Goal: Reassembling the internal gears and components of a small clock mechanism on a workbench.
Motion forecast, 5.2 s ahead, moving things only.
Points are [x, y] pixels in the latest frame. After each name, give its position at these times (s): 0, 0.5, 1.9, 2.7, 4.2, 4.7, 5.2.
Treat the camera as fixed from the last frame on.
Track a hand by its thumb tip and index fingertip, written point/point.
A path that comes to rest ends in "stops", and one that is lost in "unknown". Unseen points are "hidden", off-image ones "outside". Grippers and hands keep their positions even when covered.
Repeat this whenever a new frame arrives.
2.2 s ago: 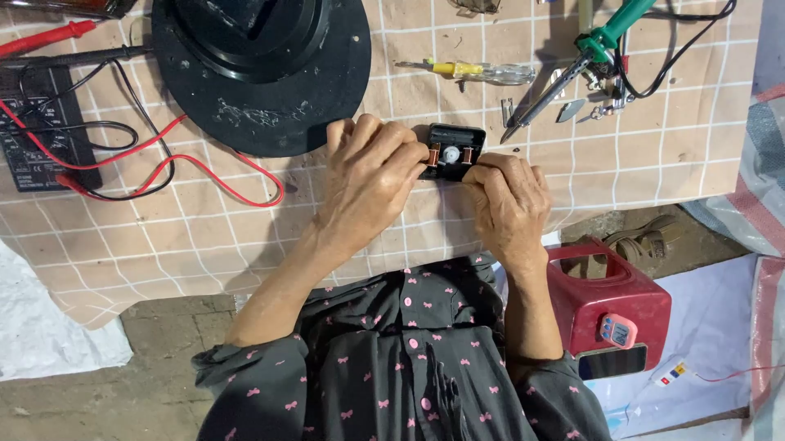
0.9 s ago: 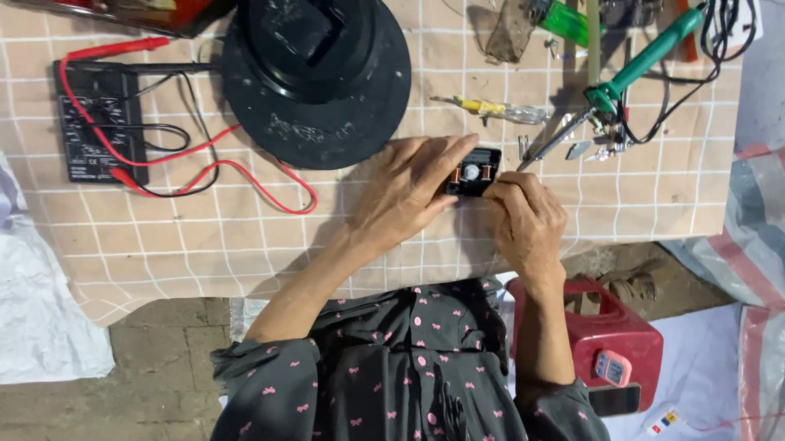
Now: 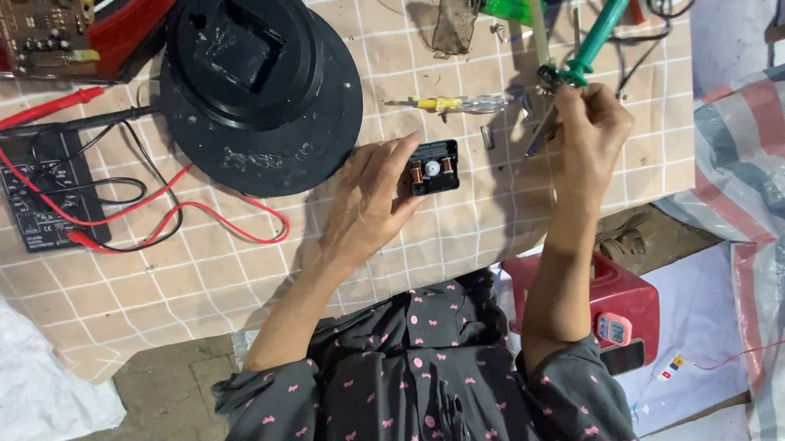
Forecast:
green soldering iron: [574, 74] [550, 75] [553, 68] stops
left hand: [425, 193]/[420, 132] [419, 190]/[423, 142] [415, 189]/[427, 160] [416, 183]/[427, 165] [413, 173]/[426, 167] stops
right hand: [563, 87]/[565, 101] [520, 114]/[534, 67] [468, 175]/[447, 167] [477, 181]/[484, 181] [459, 162]/[461, 165] [464, 160]/[465, 164] [458, 161]/[458, 163]

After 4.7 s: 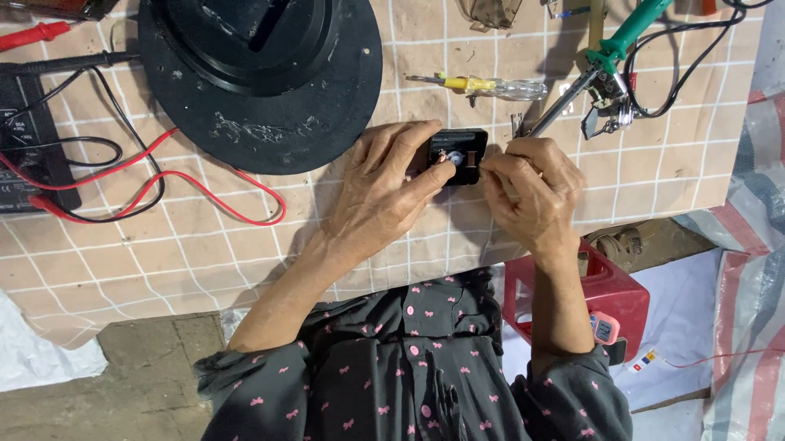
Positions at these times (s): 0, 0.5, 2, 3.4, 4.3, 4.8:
black clock movement case: [457, 156] [458, 157] [455, 161] [457, 159] [492, 196] [514, 211]
small copper coil: [442, 157] [442, 160] [438, 163] hidden [476, 205] [495, 216]
left hand: [424, 169]/[448, 166] [427, 168]/[448, 166] [420, 171]/[445, 168] [427, 168]/[444, 160] [472, 222]/[481, 194] [496, 243]/[501, 200]
right hand: [491, 156]/[492, 162] [484, 157]/[485, 160] [481, 160]/[492, 152] [529, 167]/[533, 159] [516, 219]/[507, 205] [529, 234]/[546, 228]

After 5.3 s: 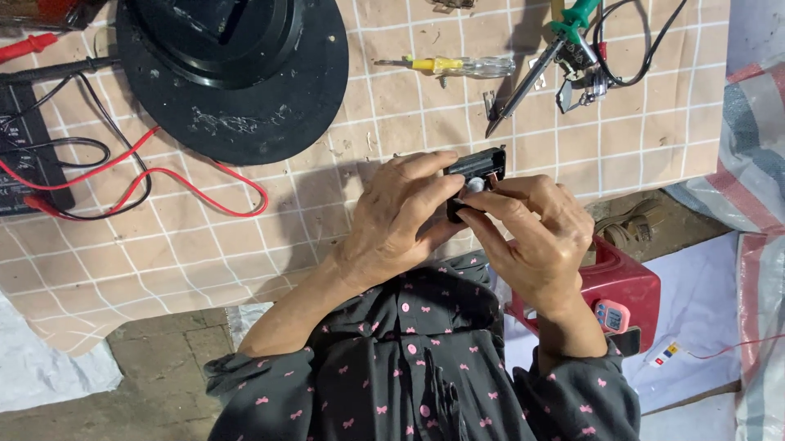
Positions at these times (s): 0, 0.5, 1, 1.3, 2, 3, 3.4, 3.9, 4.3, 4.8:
black clock movement case: [477, 179] [472, 182] [471, 178] [471, 179] [472, 180] [445, 149] [443, 150] [445, 156] stops
small copper coil: [465, 191] [467, 201] [458, 210] [456, 210] [460, 202] [431, 160] stops
left hand: [473, 212]/[467, 176] [468, 214]/[459, 171] [461, 217]/[457, 173] [460, 218]/[459, 175] [458, 226]/[463, 180] [426, 184]/[430, 119] [426, 184]/[428, 123] [435, 186]/[435, 129] [433, 178]/[439, 156] [448, 174]/[449, 171]
right hand: [465, 201]/[468, 195] [467, 207]/[473, 208] [464, 212]/[464, 213] [461, 213]/[464, 203] [459, 200]/[466, 187] [430, 158]/[434, 147] [426, 165]/[430, 152] [531, 169]/[530, 158] [504, 177]/[504, 171] [478, 161]/[475, 159]

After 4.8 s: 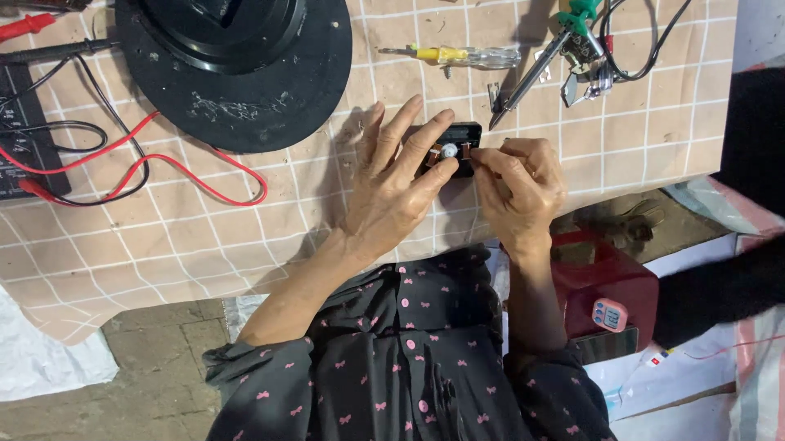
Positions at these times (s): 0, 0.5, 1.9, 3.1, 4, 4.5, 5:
small copper coil: [433, 157] hidden [439, 171] [458, 215] [463, 213] [459, 203] [464, 209]
small black plastic plate: hidden hidden [496, 177] [497, 199] [486, 210] [484, 204] [478, 196]
left hand: [450, 167]/[451, 163] [449, 169]/[454, 155] [445, 184]/[446, 158] [464, 228]/[467, 190] [465, 227]/[466, 187] [463, 215]/[465, 178] [472, 217]/[473, 181]
right hand: [480, 154]/[478, 151] [484, 155]/[484, 147] [510, 180]/[513, 185] [512, 208]/[514, 190] [499, 217]/[501, 201] [502, 207]/[493, 196] [488, 197]/[484, 185]

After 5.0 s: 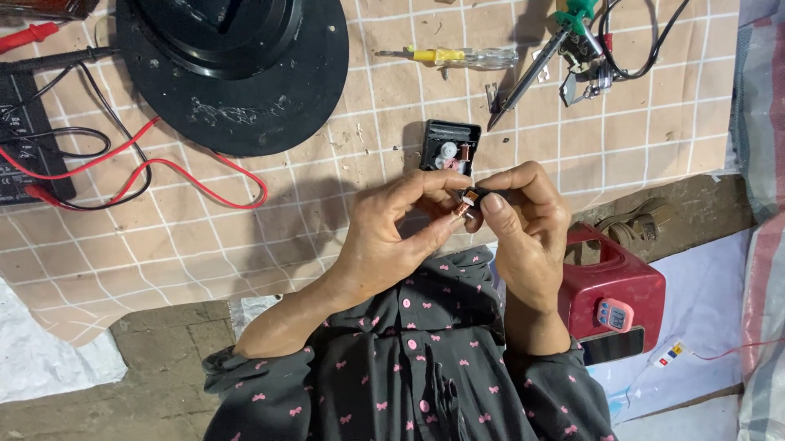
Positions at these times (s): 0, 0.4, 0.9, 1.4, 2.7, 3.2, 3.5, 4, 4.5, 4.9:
small black plastic plate: [476, 196] [478, 192] [473, 194] [468, 195] [476, 193] [479, 204] [486, 205] [483, 204] [470, 179] [468, 180]
left hand: [469, 217]/[470, 181] [469, 221]/[470, 178] [467, 215]/[469, 182] [467, 215]/[469, 182] [453, 215]/[458, 182] [446, 200]/[458, 192] [463, 202]/[467, 200] [464, 210]/[471, 195] [454, 196]/[452, 187] [452, 197]/[452, 191]
right hand: [486, 197]/[482, 185] [495, 189]/[486, 187] [486, 185]/[475, 191] [479, 189]/[474, 193] [460, 203]/[468, 186] [460, 216]/[462, 207] [457, 224]/[462, 213] [463, 224]/[482, 183] [467, 206]/[472, 199] [469, 201]/[476, 199]

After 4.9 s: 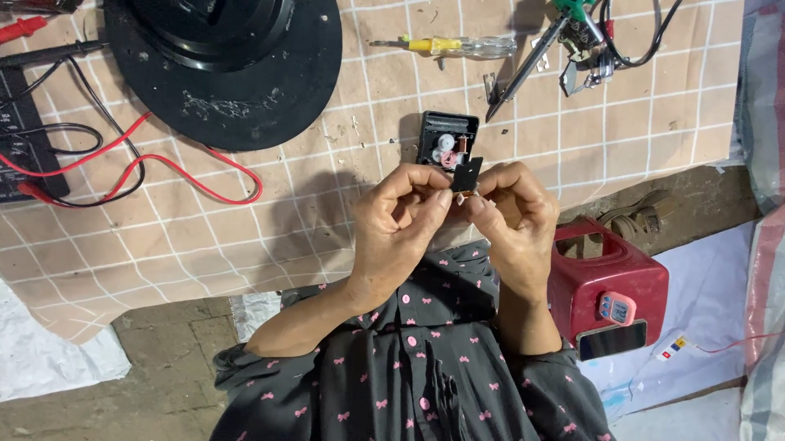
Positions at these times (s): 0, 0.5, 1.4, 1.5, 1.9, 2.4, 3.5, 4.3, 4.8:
small copper coil: [465, 195] [466, 197] [466, 203] [466, 203] [468, 206] [466, 203] [428, 174] [455, 198] [457, 196]
small black plastic plate: [466, 174] [464, 174] [466, 182] [467, 182] [471, 184] [469, 186] [423, 149] [449, 176] [449, 179]
left hand: [449, 192]/[449, 185] [453, 197]/[452, 185] [448, 202]/[456, 191] [448, 200]/[457, 189] [451, 202]/[460, 191] [455, 200]/[456, 193] [413, 161]/[419, 161] [437, 191]/[435, 187] [434, 194]/[438, 191]
right hand: [467, 195]/[474, 194] [465, 198]/[475, 192] [464, 205]/[474, 197] [466, 206]/[475, 198] [470, 207]/[479, 200] [466, 207]/[478, 199] [534, 171]/[530, 167] [461, 200]/[477, 180] [461, 197]/[480, 181]

